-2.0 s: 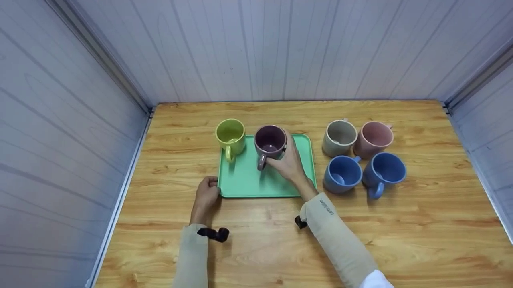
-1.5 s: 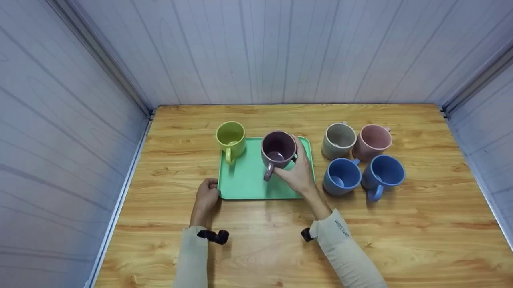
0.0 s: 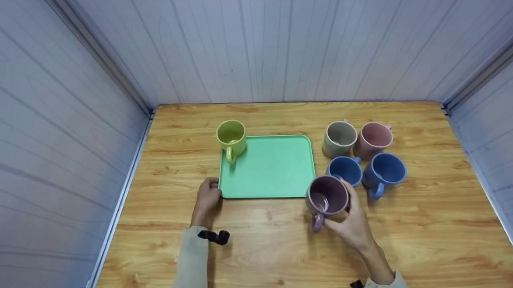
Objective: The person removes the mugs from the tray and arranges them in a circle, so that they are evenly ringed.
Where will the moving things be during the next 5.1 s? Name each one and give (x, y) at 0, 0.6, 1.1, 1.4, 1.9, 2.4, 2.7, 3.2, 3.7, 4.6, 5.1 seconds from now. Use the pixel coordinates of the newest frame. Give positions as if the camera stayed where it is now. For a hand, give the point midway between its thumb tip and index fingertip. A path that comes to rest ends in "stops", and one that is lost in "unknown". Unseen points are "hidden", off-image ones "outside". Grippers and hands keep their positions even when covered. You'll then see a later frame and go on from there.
purple mug: (326, 198) (339, 206) stops
right hand: (329, 198) (341, 207) (344, 208) (345, 209) (347, 209) (359, 200) (324, 181) (280, 156) (265, 143) (246, 135) (238, 135)

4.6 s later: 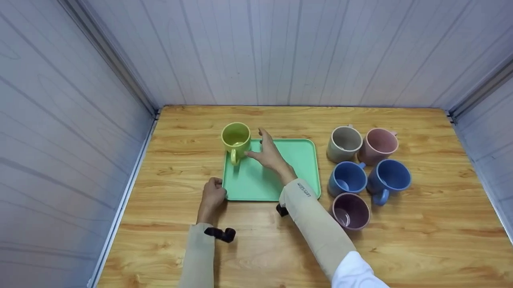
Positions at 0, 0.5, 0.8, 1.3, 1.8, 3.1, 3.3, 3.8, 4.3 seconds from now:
yellow-green mug: (236, 140) (236, 140) (237, 140) (239, 143) (240, 145) (297, 167) (324, 170) (381, 187) (415, 212)
right hand: (250, 138) (242, 137) (242, 137) (241, 140) (240, 142) (297, 167) (325, 171) (386, 190) (422, 217)

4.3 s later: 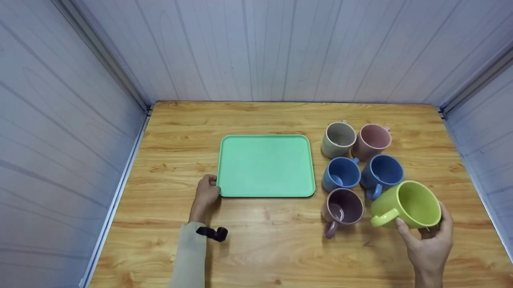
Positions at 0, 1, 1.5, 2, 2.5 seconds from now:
yellow-green mug: (407, 206) (399, 215) (397, 212) stops
right hand: (414, 211) (404, 219) (402, 216) (399, 213) (397, 214)

